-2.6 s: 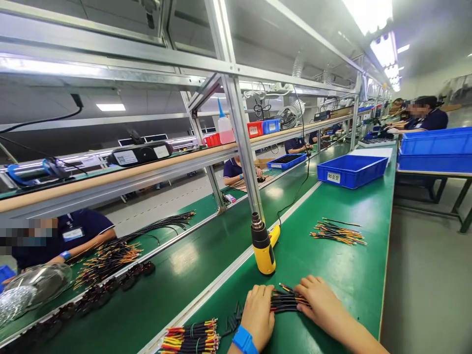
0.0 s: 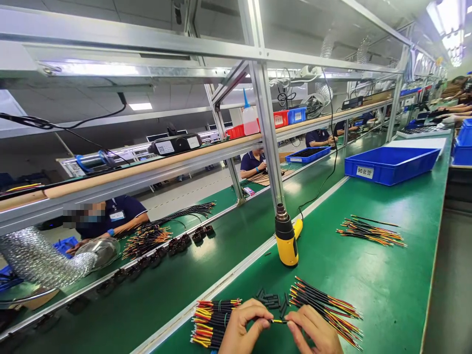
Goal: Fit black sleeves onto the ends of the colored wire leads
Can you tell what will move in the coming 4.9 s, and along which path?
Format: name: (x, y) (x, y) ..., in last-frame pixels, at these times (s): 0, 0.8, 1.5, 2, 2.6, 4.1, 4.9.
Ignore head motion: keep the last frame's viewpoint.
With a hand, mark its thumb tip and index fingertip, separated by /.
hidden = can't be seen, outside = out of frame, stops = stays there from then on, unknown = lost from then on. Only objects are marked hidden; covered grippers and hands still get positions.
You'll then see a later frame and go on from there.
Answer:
black wire lead with colored ends: (282, 322) (281, 326) (283, 333) (284, 331) (289, 346) hidden hidden
black wire lead with colored ends: hidden hidden hidden hidden hidden (280, 329) (284, 314)
short black sleeve: (269, 321) (276, 326) (281, 333) (282, 331) hidden hidden hidden
short black sleeve: hidden hidden hidden hidden hidden (265, 301) (268, 310)
left hand: (270, 319)/(275, 321) (272, 325)/(279, 325) (277, 332)/(284, 331) (279, 334)/(284, 331) (294, 352)/(296, 341) (265, 300)/(270, 299) (266, 307)/(274, 311)
right hand: (292, 322)/(286, 320) (289, 329)/(283, 325) (290, 336)/(286, 336) (287, 331)/(283, 339) (293, 341)/outside (288, 329)/(282, 327) (293, 318)/(287, 312)

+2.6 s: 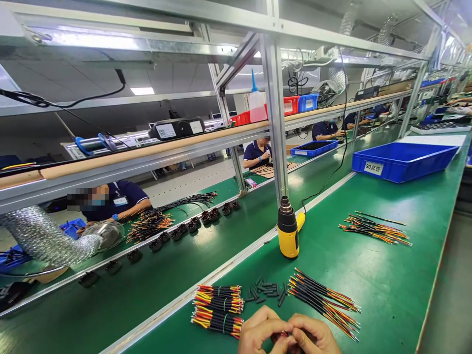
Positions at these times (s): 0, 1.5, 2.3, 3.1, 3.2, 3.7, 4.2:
black wire lead with colored ends: hidden (278, 316) (283, 303) (282, 312) (284, 311) (290, 323) (290, 328)
short black sleeve: hidden (264, 290) (266, 299) (278, 311) (279, 308) hidden hidden
left hand: (291, 339)/(293, 329) (264, 289)/(269, 289) (265, 295)/(273, 300) (272, 307)/(283, 312) (279, 311)/(285, 305) (297, 333)/(295, 324) (300, 338)/(294, 327)
right hand: (291, 329)/(281, 341) (285, 317)/(279, 315) (292, 308)/(285, 302) (285, 313)/(282, 319) (284, 310)/(281, 321) (293, 320)/(285, 337) (292, 324)/(285, 344)

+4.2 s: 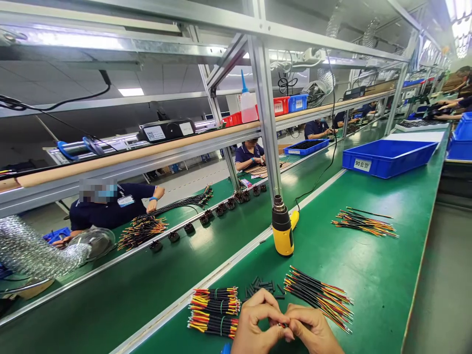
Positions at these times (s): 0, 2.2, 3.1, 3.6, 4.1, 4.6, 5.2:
black wire lead with colored ends: hidden hidden hidden (279, 303) (280, 306) (281, 315) (285, 327)
short black sleeve: hidden hidden (259, 291) (260, 296) (262, 295) (279, 315) hidden
left hand: (296, 334)/(291, 324) (289, 320)/(290, 308) (260, 287)/(262, 290) (259, 291)/(262, 294) (263, 292)/(265, 296) (277, 314)/(282, 313) (292, 331)/(290, 324)
right hand: (288, 321)/(282, 342) (297, 313)/(289, 321) unknown

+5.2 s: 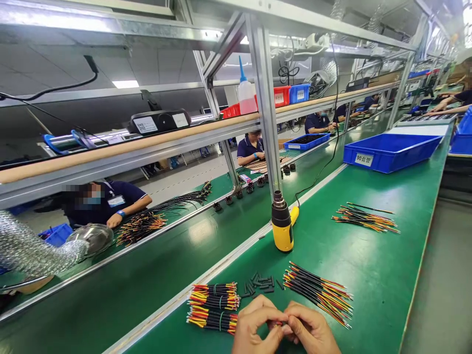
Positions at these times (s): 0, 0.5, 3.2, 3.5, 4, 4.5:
black wire lead with colored ends: hidden hidden (278, 301) (271, 306) (268, 296) (268, 302)
short black sleeve: hidden hidden (253, 292) (257, 302) (260, 300) (262, 299)
left hand: (291, 328)/(289, 321) (289, 324)/(289, 318) (253, 292)/(251, 289) (260, 301)/(257, 299) unknown
right hand: (288, 317)/(278, 329) (287, 317)/(279, 332) (277, 304)/(268, 300) (278, 307)/(269, 303) (274, 295)/(267, 293) (275, 305)/(268, 301)

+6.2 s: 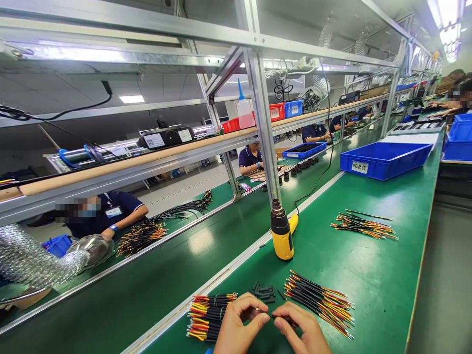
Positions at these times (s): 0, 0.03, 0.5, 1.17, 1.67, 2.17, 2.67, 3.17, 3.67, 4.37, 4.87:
black wire lead with colored ends: (276, 316) (275, 316) (278, 331) (278, 336) hidden hidden hidden hidden hidden hidden hidden
black wire lead with colored ends: hidden hidden hidden hidden hidden outside (280, 316) (282, 323) (277, 320) (278, 328) (277, 322)
short black sleeve: hidden hidden hidden hidden hidden hidden (267, 309) (274, 321) stops
left hand: (270, 317)/(271, 315) (271, 319)/(272, 316) (289, 336)/(285, 328) (289, 342)/(286, 332) (247, 313)/(254, 309) (249, 304)/(258, 305) (268, 306)/(266, 305) (278, 322)/(273, 316) (276, 313)/(272, 313) (277, 329)/(285, 327) (274, 326)/(280, 312)
right hand: (275, 319)/(271, 319) (276, 319)/(272, 321) (284, 330)/(275, 334) (285, 337)/(273, 339) (275, 321)/(277, 321) (269, 338)/(268, 352) (283, 319)/(276, 317) (283, 321)/(280, 328) (284, 323)/(276, 325) (276, 326)/(279, 330) (278, 325)/(278, 331)

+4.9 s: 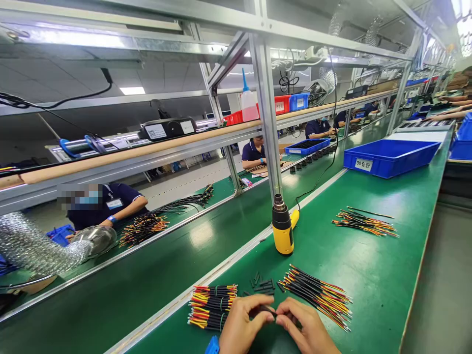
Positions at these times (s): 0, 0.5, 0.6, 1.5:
black wire lead with colored ends: (276, 314) (276, 314) (276, 315) (282, 331)
left hand: (273, 317)/(279, 304) (285, 320)/(280, 315) (284, 319)/(279, 315) (288, 340)/(289, 326)
right hand: (277, 316)/(277, 322) (278, 315)/(276, 325) (278, 320)/(275, 324) (286, 330)/(277, 336)

